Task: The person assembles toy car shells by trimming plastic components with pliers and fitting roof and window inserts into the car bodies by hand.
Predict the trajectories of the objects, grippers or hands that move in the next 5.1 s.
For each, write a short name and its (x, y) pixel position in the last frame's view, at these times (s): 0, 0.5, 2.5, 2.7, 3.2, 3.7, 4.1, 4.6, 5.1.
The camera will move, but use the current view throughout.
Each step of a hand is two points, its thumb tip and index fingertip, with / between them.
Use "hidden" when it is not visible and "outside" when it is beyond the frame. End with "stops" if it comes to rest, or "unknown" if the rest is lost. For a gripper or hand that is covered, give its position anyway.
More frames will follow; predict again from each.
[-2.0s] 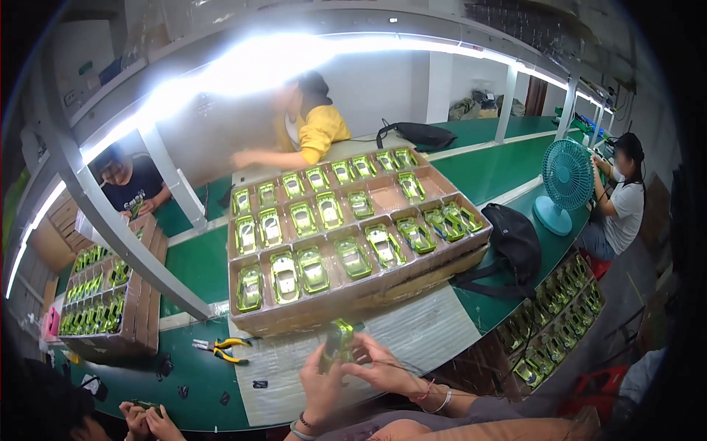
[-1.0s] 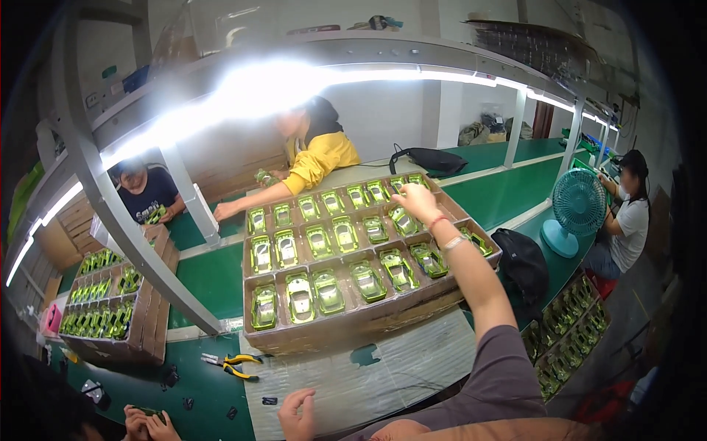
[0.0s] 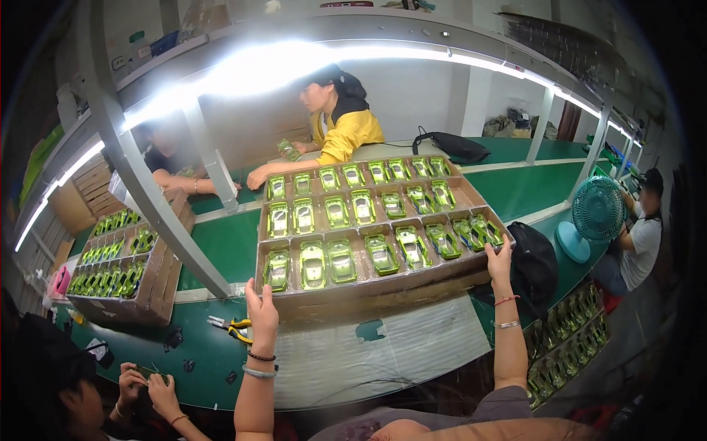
cardboard tray of green car shells: (372, 218) (370, 206) (365, 199) (365, 201) (349, 208) (349, 208) (349, 208) (349, 208) hidden
green toy car shell with black hood: hidden (282, 298) (288, 287) (278, 290) (334, 346) (343, 366) stops
small black window insert: (272, 368) (272, 368) (272, 368) (272, 368) (272, 368) (276, 369) (311, 348) (340, 353) (343, 346)
left hand: (266, 286)/(252, 277) (274, 267)/(273, 259) (291, 278)/(279, 278) (282, 280)/(268, 279) (331, 363)/(327, 344) (272, 373)/(271, 363) (302, 358)/(304, 353) (329, 363)/(331, 353) (335, 359)/(325, 349)
right hand: (486, 246)/(503, 235) (477, 230)/(490, 220) (387, 244)/(390, 234) (389, 244)/(391, 234) (348, 371)/(340, 341) (369, 367)/(353, 349) (350, 371)/(342, 355) (345, 361)/(340, 348) (349, 353)/(344, 345)

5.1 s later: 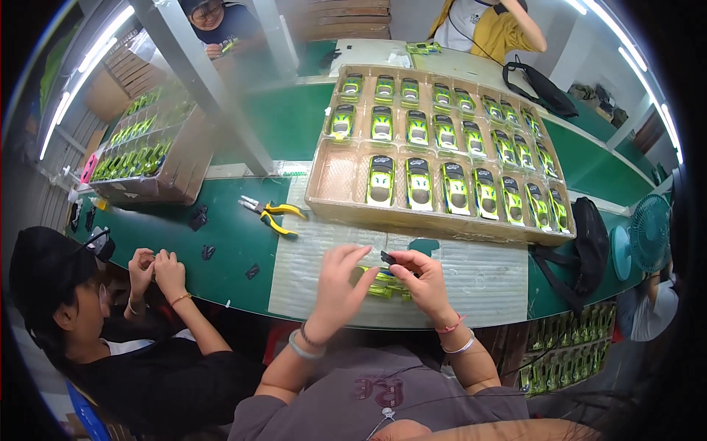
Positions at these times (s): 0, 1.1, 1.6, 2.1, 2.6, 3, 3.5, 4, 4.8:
green toy car shell with black hood: (383, 284) (394, 268) (396, 283) (392, 281) (391, 282) (392, 279) (391, 279) (389, 282) (389, 271)
small black window insert: (388, 258) (424, 259) hidden hidden hidden hidden hidden hidden hidden
left hand: (375, 272)/(368, 257) (354, 281)/(349, 277) (382, 301)/(386, 295) (387, 300)/(395, 295) (382, 301)/(396, 294) (382, 298)/(397, 291) (389, 305)/(401, 293) (389, 308)/(398, 293) (372, 274)/(387, 265)
right hand: (391, 268)/(388, 256) (420, 265)/(424, 237) (423, 286)/(423, 280) unknown

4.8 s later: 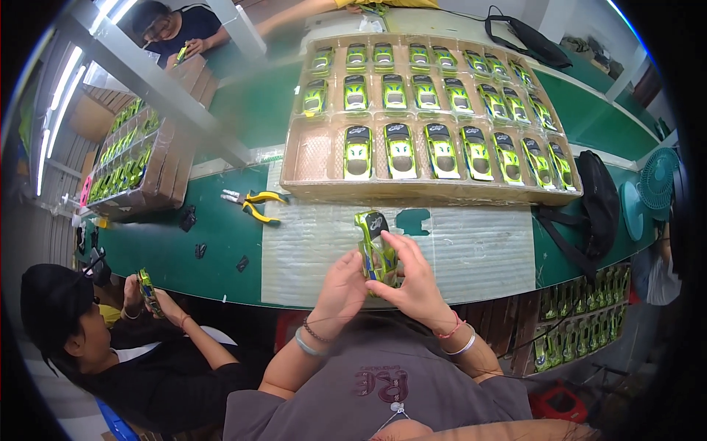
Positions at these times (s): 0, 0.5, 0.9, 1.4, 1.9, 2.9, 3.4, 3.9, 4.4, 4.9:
green toy car shell with black hood: (377, 249) (373, 251) (382, 243) (384, 255) (384, 254) (380, 267) (379, 270) (379, 268) (377, 237) (376, 237)
left hand: (360, 254)/(376, 243) (362, 265)/(372, 251) (377, 264)/(372, 245) (366, 265)/(362, 258) (366, 263)/(358, 256) (364, 258)/(363, 253) (365, 260)/(355, 260) (364, 258)/(352, 261) (357, 257)/(366, 261) (364, 269)/(364, 261)
right hand: (371, 284)/(384, 231) (371, 285)/(380, 234) (379, 275)/(385, 231) (373, 284)/(380, 246) (368, 286)/(383, 243) (370, 317)/(380, 257) (369, 313)/(381, 258) (372, 311)/(380, 258) (393, 242)/(387, 231) (392, 239)/(385, 226)

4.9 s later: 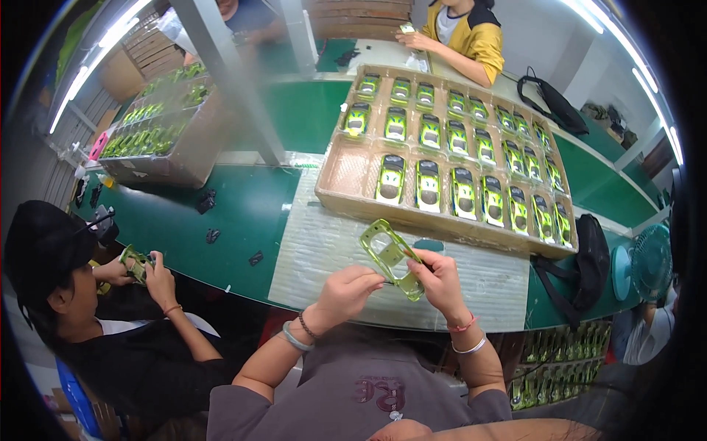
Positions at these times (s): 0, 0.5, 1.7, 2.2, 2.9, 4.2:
green toy car shell with black hood: (394, 259) (394, 252) (355, 283) (356, 281) (357, 275) (357, 268)
small black window insert: (256, 258) (256, 258) (253, 254) (286, 252) (350, 249) (246, 246)
thin metal pick tool: (387, 282) (371, 262) hidden hidden hidden hidden
left hand: (379, 286)/(381, 278) (379, 268)/(385, 263) (257, 259)/(254, 251) (301, 288)/(307, 274) (341, 257)/(341, 249) (205, 211)/(201, 206)
right hand: (409, 263)/(404, 251) (406, 266)/(406, 246) (382, 281)/(376, 272) (376, 288)/(371, 271) (366, 272)/(364, 263) (409, 267)/(409, 263)

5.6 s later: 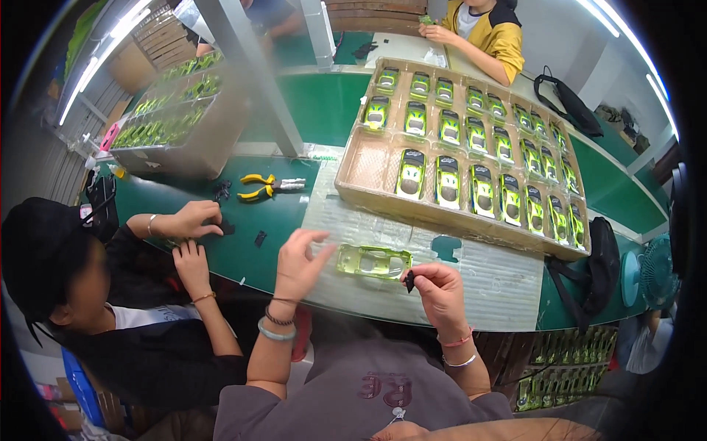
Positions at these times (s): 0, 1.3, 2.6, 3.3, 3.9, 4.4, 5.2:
green toy car shell with black hood: (373, 262) (411, 276) (412, 269) (408, 268) (406, 266) (410, 251) (408, 268)
left hand: (339, 252)/(335, 241) (374, 274)/(375, 265) (379, 273)/(376, 262) (389, 291)/(395, 283) (391, 295)/(395, 284) (398, 268)/(407, 260) (395, 290)/(401, 281)
right hand: (411, 280)/(405, 271) (408, 293)/(408, 287) (416, 293)/(406, 281) (416, 293)/(412, 279) (410, 294)/(412, 289) (396, 291)/(431, 246) (413, 304)/(412, 275)

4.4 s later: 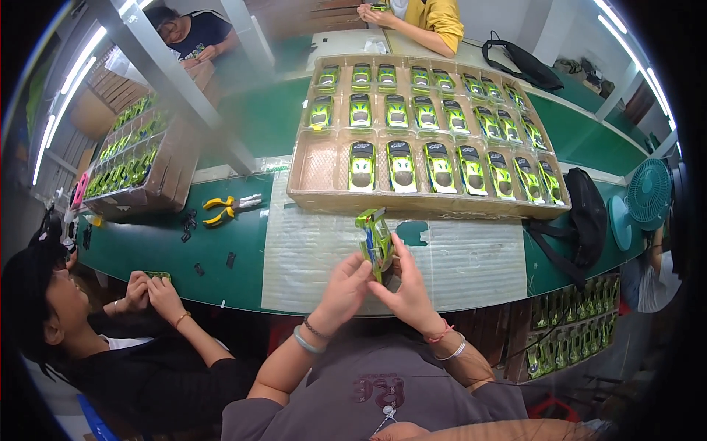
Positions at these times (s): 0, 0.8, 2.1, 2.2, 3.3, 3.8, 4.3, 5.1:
green toy car shell with black hood: (376, 243) (379, 259) (377, 260) (377, 259) (398, 274) (386, 284) (385, 291) (390, 289)
thin metal pick tool: hidden hidden hidden hidden (375, 268) (366, 271) (364, 278) (366, 279)
left hand: (368, 262)/(376, 252) (371, 284)/(374, 274) (373, 295)/(375, 284) (373, 294)/(373, 283) (368, 258)/(380, 264) (367, 274)/(365, 262) (368, 278)/(363, 275) (368, 282)/(368, 271)
right hand: (370, 285)/(396, 233) (392, 294)/(384, 265) (389, 294)/(382, 279) (389, 295)/(382, 276) (394, 272)/(400, 233) (390, 265)/(395, 238) (390, 273)/(396, 248) (395, 265)/(396, 243)

